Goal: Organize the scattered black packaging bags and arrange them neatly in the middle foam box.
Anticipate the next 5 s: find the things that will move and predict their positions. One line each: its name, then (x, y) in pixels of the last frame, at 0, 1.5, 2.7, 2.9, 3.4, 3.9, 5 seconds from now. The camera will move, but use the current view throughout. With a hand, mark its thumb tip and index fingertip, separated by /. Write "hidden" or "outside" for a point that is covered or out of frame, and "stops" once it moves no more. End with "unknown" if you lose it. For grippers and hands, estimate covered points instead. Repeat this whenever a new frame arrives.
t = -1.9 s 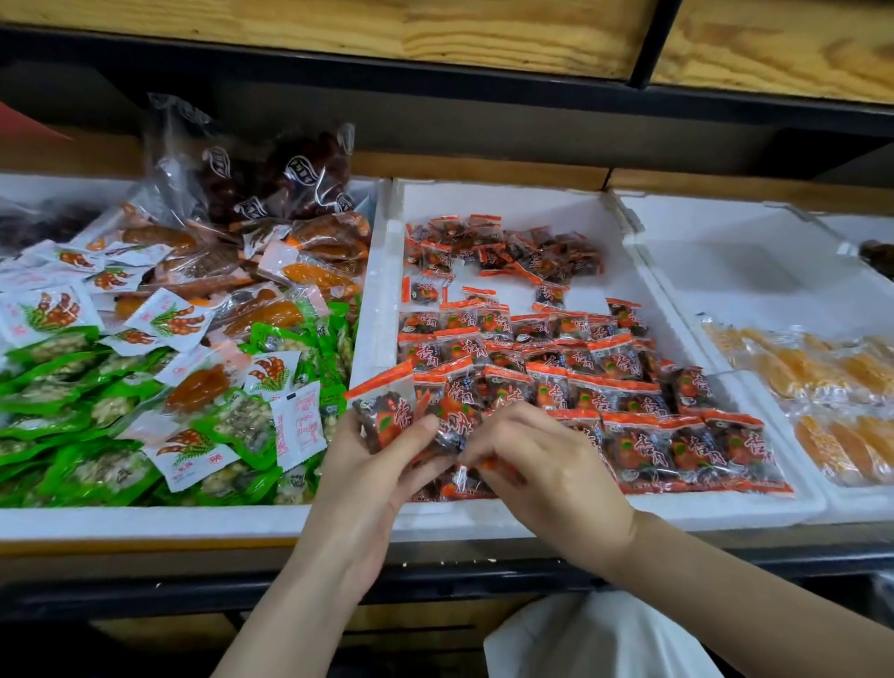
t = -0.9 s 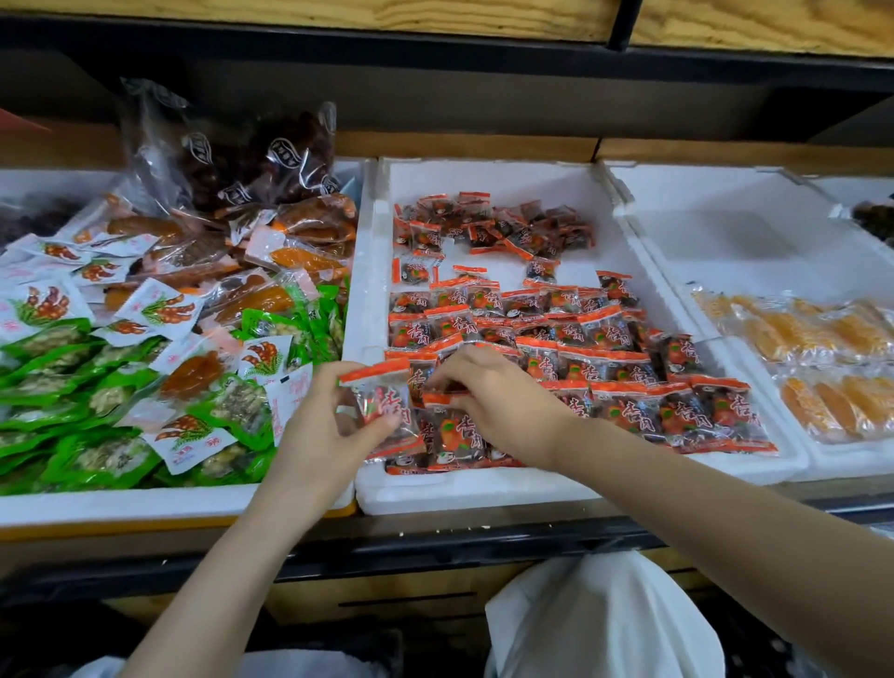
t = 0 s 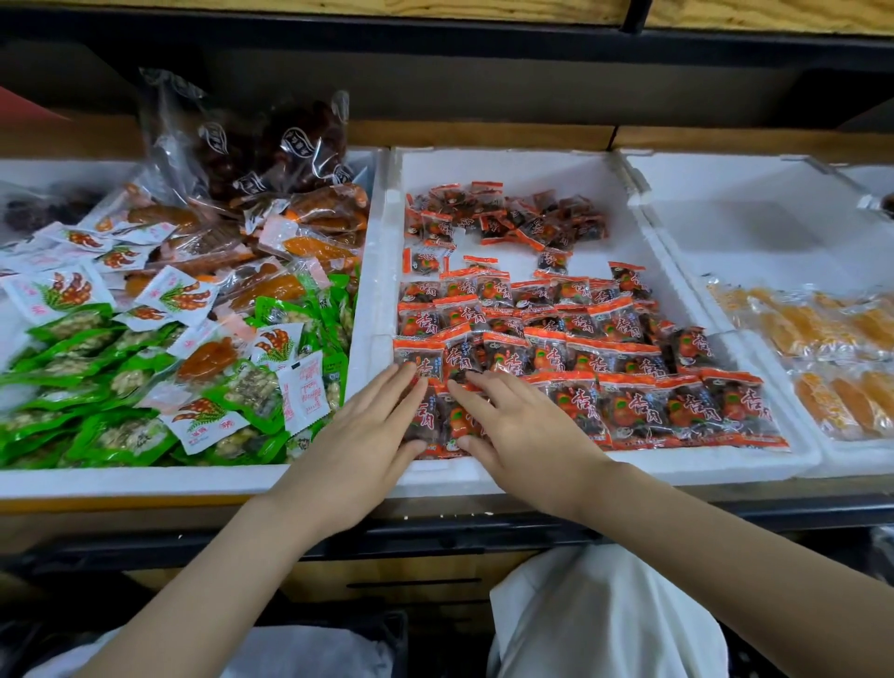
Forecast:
black snack packet with orange edges: hidden hidden (487, 260) (495, 255) (504, 207) (507, 216) (481, 231)
black snack packet with orange edges: (425, 261) (425, 261) (438, 272) (442, 260) (461, 241) (483, 221) (460, 232)
left hand: (443, 434)/(428, 356) (419, 437)/(422, 394) (442, 272)/(430, 251) (448, 266)/(437, 241) (491, 166)/(488, 188) (518, 222)/(487, 200) (493, 219)/(462, 218)
right hand: (458, 432)/(452, 382) (478, 441)/(455, 401) (482, 275)/(485, 259) (488, 259)/(494, 248) (507, 195)/(510, 192) (541, 259)/(551, 237) (525, 193)/(536, 181)

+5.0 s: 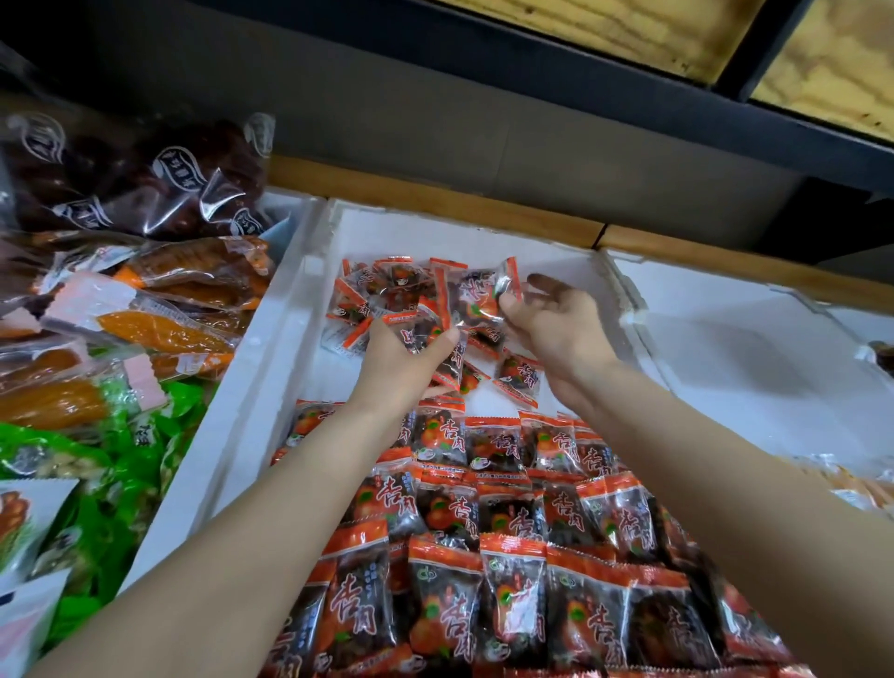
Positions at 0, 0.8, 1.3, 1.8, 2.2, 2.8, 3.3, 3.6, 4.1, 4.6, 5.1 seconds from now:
black snack packet with orange edges: (478, 296) (395, 471) (271, 605) stops
black snack packet with orange edges: (433, 343) (311, 336) (312, 360) (365, 402) (444, 439) (377, 587) (372, 597) stops
black snack packet with orange edges: (402, 333) (255, 335) (255, 361) (298, 389) (315, 379) (385, 401) (416, 479) (487, 495) (460, 588) (450, 598) (450, 598)
left hand: (452, 328)/(409, 314) (341, 343)/(272, 294) (333, 368)/(285, 330) (363, 399)/(345, 360) (332, 402)/(332, 366) (377, 422)/(377, 361) (418, 485)/(415, 424) (416, 528)/(436, 442) (404, 577)/(432, 494) (459, 380)/(458, 352) (465, 387)/(452, 354)
right hand: (503, 299)/(518, 282) (378, 454)/(377, 463) (263, 561)/(304, 516) (410, 384)/(425, 352) (449, 426)/(442, 439) (380, 543)/(378, 530) (410, 491)/(398, 408) (470, 479)/(480, 453) (449, 555)/(460, 521) (524, 374)/(520, 341) (506, 384)/(517, 353)

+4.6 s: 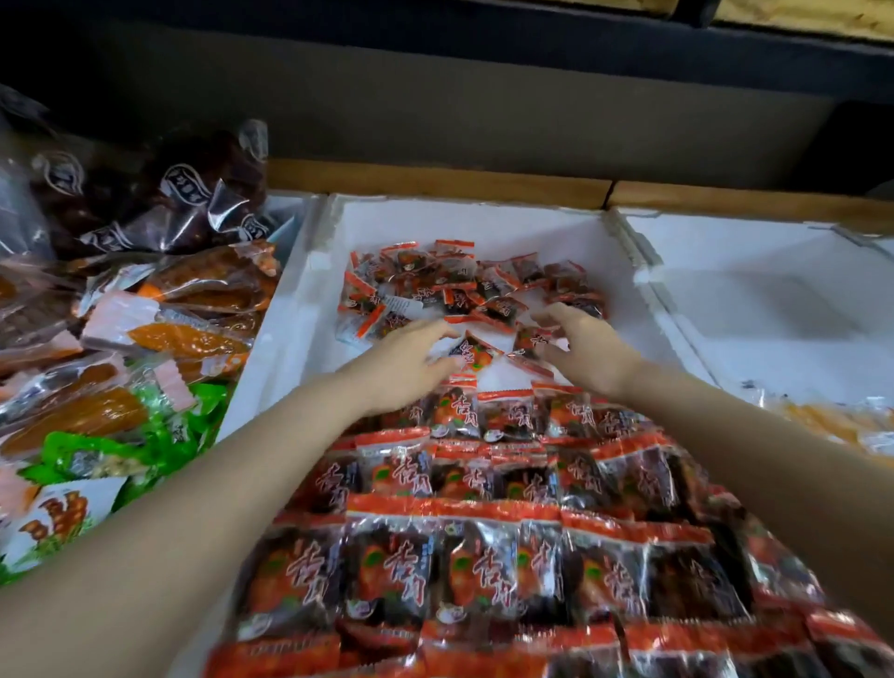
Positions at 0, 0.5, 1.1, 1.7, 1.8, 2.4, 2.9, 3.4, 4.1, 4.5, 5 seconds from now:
black snack packet with orange edges: (472, 352) (476, 351) (482, 309) (538, 511) (545, 527) (533, 537) (533, 532) (524, 539) (531, 527) stops
black snack packet with orange edges: (538, 340) (534, 347) (612, 385) (622, 512) (623, 534) (626, 542) (638, 513) (617, 495) (605, 519) stops
black snack packet with orange edges: (395, 343) (395, 343) (395, 343) (395, 343) (395, 343) (395, 343) (395, 343) (395, 343) (395, 343) (416, 337) (416, 313)
black snack packet with orange edges: hidden hidden hidden hidden hidden hidden hidden hidden hidden (496, 313) (461, 254)
left hand: (467, 355)/(465, 328) (480, 363)/(465, 332) (494, 315)/(493, 317) (565, 511)/(570, 462) (573, 525)/(591, 455) (577, 587)/(583, 446) (574, 583)/(578, 443) (570, 585)/(572, 450) (434, 356)/(418, 311) (416, 360)/(403, 338) (424, 301)/(429, 278)
right hand: (533, 343)/(528, 312) (520, 356)/(531, 325) (599, 377)/(618, 345) (609, 507)/(638, 478) (620, 513)/(631, 487) (615, 526)/(634, 518) (629, 514)/(641, 491) (639, 495)/(666, 525) (534, 335)/(539, 306) (495, 328)/(502, 289) (464, 260)/(460, 243)

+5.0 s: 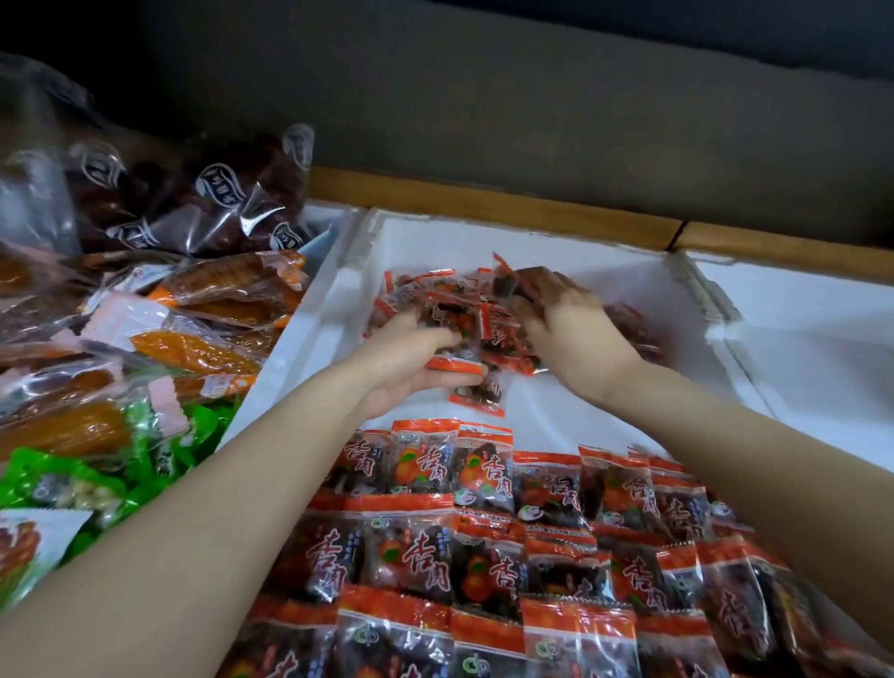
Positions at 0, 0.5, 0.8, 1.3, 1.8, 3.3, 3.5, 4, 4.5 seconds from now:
black snack packet with orange edges: (450, 350) (401, 316) (383, 294) hidden hidden hidden hidden hidden hidden
black snack packet with orange edges: (508, 287) (470, 337) (453, 331) (443, 334) (485, 324) (806, 640) (783, 644) (804, 662) (803, 639)
black snack packet with orange edges: (479, 391) (479, 391) (479, 391) (476, 399) (646, 354) outside outside outside outside
left hand: (460, 336)/(468, 311) (476, 302)/(487, 301) (462, 307)/(457, 299) (470, 324)/(462, 311) (514, 326)/(509, 305) outside/(819, 533) outside/(804, 545) outside/(817, 597) outside/(795, 566)
right hand: (511, 294)/(508, 275) (490, 352)/(449, 293) (506, 348)/(493, 306) (466, 397)/(478, 358) (632, 343)/(651, 339) outside outside outside/(858, 549) outside/(797, 601)

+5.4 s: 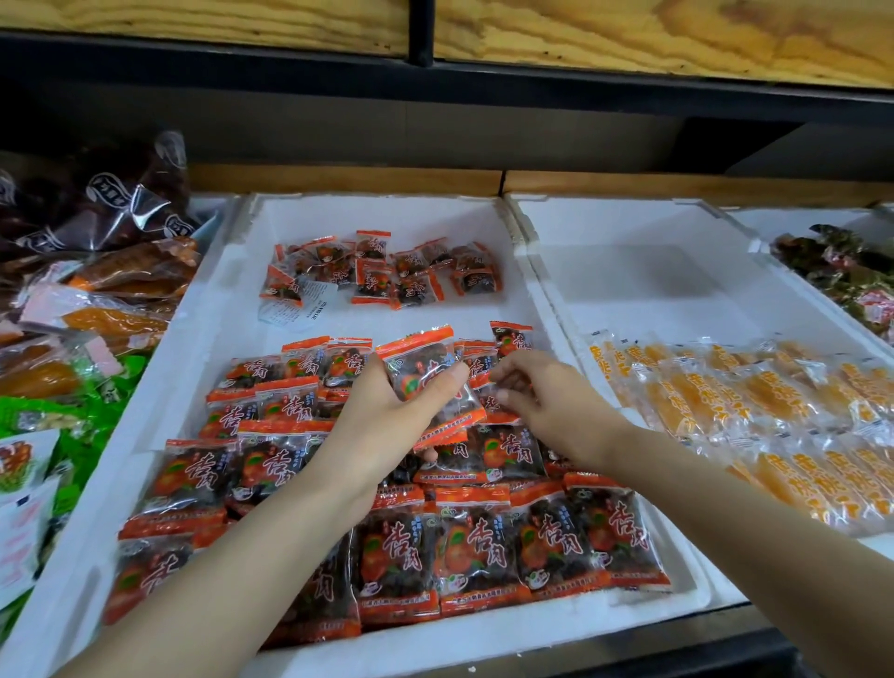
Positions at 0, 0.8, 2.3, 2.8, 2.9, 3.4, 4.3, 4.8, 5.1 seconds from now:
black snack packet with orange edges: hidden (475, 417) (509, 372) (550, 372) (545, 374) (536, 385) (547, 387) stops
black snack packet with orange edges: (430, 383) (568, 396) (581, 444) (581, 444) (581, 444) (581, 444) hidden hidden hidden
black snack packet with orange edges: (416, 288) (416, 288) (416, 288) (416, 288) (416, 288) (416, 288) (428, 288) (383, 314) (378, 291)
black snack packet with orange edges: hidden hidden hidden hidden hidden hidden (462, 259) (446, 261) (383, 263)
black snack packet with orange edges: (475, 281) (475, 281) (475, 281) (475, 281) (475, 281) (475, 281) (464, 280) (443, 312) (443, 312)
left hand: (462, 358)/(439, 363) (507, 375)/(478, 357) (515, 379)/(504, 337) (542, 404)/(532, 370) (538, 414)/(532, 381) (531, 418)/(535, 388) (425, 302)/(412, 277) (386, 274)/(371, 273) (361, 256)/(381, 257)
right hand: (494, 381)/(485, 379) (579, 357)/(586, 369) (538, 341)/(529, 310) (529, 350)/(532, 349) (522, 353)/(524, 353) (523, 356)/(505, 347) (460, 300)/(457, 251) (444, 268)/(456, 263) (404, 261)/(388, 237)

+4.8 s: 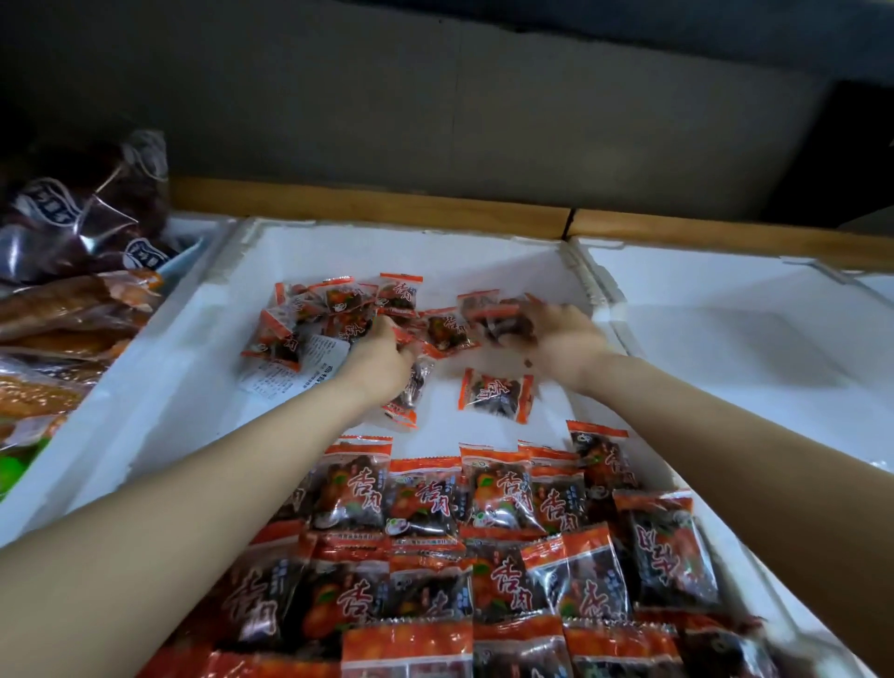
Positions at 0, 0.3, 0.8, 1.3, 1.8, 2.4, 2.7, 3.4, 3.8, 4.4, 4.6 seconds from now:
black snack packet with orange edges: (407, 387) (404, 361) (345, 371) (251, 370) outside outside (19, 459) (94, 492) (142, 535) (254, 508) (337, 460)
black snack packet with orange edges: (500, 322) (412, 323) (358, 333) (266, 334) outside outside outside (115, 499) (292, 440) (414, 569) (414, 567)
black snack packet with orange edges: (496, 394) (496, 394) (494, 393) (436, 344) (277, 492) (329, 489) (339, 552) (339, 571) stops
left hand: (416, 334)/(395, 329) (385, 311)/(413, 315) (377, 335)/(364, 314) (297, 330)/(275, 310) (96, 381)/(56, 354) (86, 420)/(43, 399) (119, 436)/(92, 398) (199, 496)/(179, 433) (178, 465)/(193, 443) (281, 417)/(291, 420) (358, 388)/(371, 373)
right hand: (497, 333)/(512, 325) (448, 324)/(426, 289) (483, 399)/(505, 362) (415, 348)/(420, 351) (245, 511)/(289, 468) (324, 455)/(314, 462) (341, 503)/(350, 528) (278, 461)/(252, 425) (391, 381)/(380, 405) (427, 498)/(429, 491) (436, 408)/(411, 395)

